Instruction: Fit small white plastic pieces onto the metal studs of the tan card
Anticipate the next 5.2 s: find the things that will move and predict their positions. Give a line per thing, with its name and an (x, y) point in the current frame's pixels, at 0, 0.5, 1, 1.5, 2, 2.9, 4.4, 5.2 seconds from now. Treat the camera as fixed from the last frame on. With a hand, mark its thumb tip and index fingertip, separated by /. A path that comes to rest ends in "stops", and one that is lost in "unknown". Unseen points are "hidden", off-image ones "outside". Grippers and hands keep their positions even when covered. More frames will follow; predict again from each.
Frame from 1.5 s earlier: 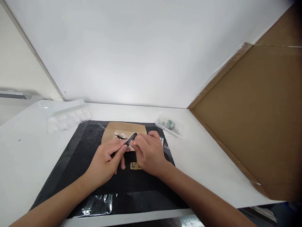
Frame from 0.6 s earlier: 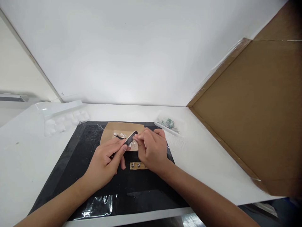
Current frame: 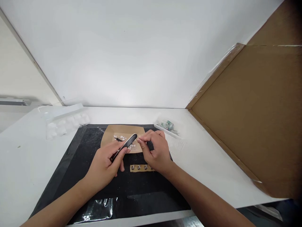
left hand: (127, 150)/(131, 143) (127, 151)/(131, 143) (126, 150)/(127, 138) (126, 149)/(127, 138) (127, 151)/(129, 139) (127, 151)/(129, 139) (127, 153)/(132, 141) (127, 153)/(132, 142)

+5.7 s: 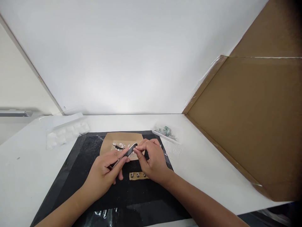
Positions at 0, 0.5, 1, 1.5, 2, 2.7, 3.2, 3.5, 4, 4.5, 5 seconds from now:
black nail file: (124, 158) (123, 160) (123, 158) (123, 157) (123, 157) (122, 151) (117, 151) (113, 152) (110, 154) stops
small translucent nail tip: (134, 149) (132, 153) (132, 151) (131, 152) (128, 155) (138, 145) (140, 145) (138, 145) (132, 154) (131, 157) (133, 161)
left hand: (125, 159)/(131, 148) (126, 159)/(131, 149) (125, 158)/(129, 147) (124, 157)/(129, 147) (124, 158)/(129, 147) (120, 155)/(130, 147) (118, 153)/(128, 148) (120, 152)/(126, 148) (125, 157)/(134, 151) (127, 159)/(131, 157) (129, 163)/(132, 163)
right hand: (136, 149)/(138, 152) (136, 151)/(138, 157) (136, 149)/(138, 157) (134, 150)/(136, 157) (132, 151)/(135, 158) (139, 145)/(141, 148) (141, 145)/(143, 147) (139, 146)/(141, 149) (134, 153)/(137, 155) (135, 155)/(138, 158) (134, 158)/(138, 161)

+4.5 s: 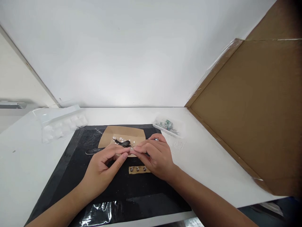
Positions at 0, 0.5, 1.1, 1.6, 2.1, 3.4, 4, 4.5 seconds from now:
small translucent nail tip: (131, 151) (132, 156) (132, 157) (133, 161) (132, 162) (132, 163) (133, 169) (132, 168)
left hand: (126, 154)/(131, 151) (128, 157)/(131, 157) (131, 157)/(132, 157) (132, 162)/(132, 164) (130, 162)/(134, 160) (132, 160)/(127, 162) (116, 156)/(129, 143) (123, 172)/(131, 170)
right hand: (134, 149)/(138, 153) (134, 153)/(138, 155) (137, 151)/(136, 155) (138, 155)/(137, 161) (132, 163)/(138, 163) (129, 169)/(133, 159) (129, 180)/(134, 165) (128, 175)/(134, 164)

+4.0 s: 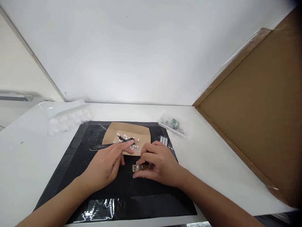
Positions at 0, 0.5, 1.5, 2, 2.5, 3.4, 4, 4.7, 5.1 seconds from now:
left hand: (120, 153)/(134, 141) (127, 170)/(135, 168) (131, 185)/(126, 178) (132, 171)/(136, 169) (134, 171)/(136, 172) (135, 171)/(136, 167) (135, 170)/(133, 166) (134, 170)/(132, 167) (135, 170)/(135, 169)
right hand: (133, 178)/(139, 164) (132, 173)/(138, 162) (134, 174)/(140, 164) (133, 172)/(140, 166) (134, 171)/(139, 165) (134, 173)/(142, 166) stops

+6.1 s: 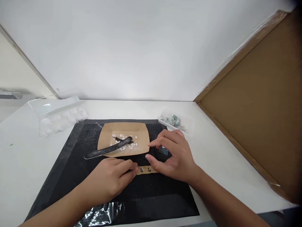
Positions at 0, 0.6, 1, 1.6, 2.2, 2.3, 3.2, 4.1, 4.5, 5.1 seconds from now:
small translucent nail tip: hidden hidden hidden hidden hidden hidden (187, 116) (153, 131) (147, 139) (142, 142)
left hand: (136, 172)/(135, 174) (135, 173)/(135, 173) (135, 172)/(135, 176) (134, 172)/(141, 168) (135, 180)/(139, 167) (135, 180)/(139, 167) (131, 173)/(137, 167) (116, 141)/(117, 136) (121, 146)/(119, 142) (121, 149)/(117, 148)
right hand: (148, 153)/(151, 147) (154, 143)/(158, 141) (166, 126)/(167, 133) (187, 124)/(180, 108) (179, 124)/(178, 128) (178, 125)/(177, 128) (190, 115)/(188, 118) (157, 134)/(152, 132) (149, 141)/(146, 141) (144, 145)/(142, 145)

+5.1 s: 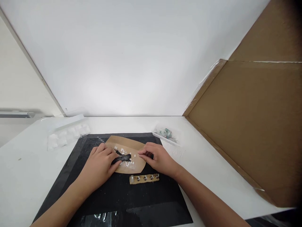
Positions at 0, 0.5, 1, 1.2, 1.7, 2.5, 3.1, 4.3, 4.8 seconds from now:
black nail file: (111, 161) (107, 148) (118, 162) (121, 165) (120, 171) stops
small translucent nail tip: (139, 153) (141, 144) (131, 157) (131, 155) (132, 154) (132, 154) (133, 152) (133, 153) (134, 150)
left hand: (120, 160)/(116, 160) (112, 149)/(112, 146) (126, 156)/(126, 156) (130, 161)/(131, 160) (133, 164)/(133, 163) (131, 164)/(130, 165) (130, 163)/(132, 166) (130, 164)/(131, 167) (130, 164)/(130, 174)
right hand: (140, 155)/(139, 156) (143, 145)/(142, 146) (135, 157)/(133, 160) (136, 155)/(134, 159) (135, 155)/(135, 159) (136, 154)/(136, 158) (136, 153)/(135, 155) (135, 153)/(135, 155) (137, 150)/(136, 154)

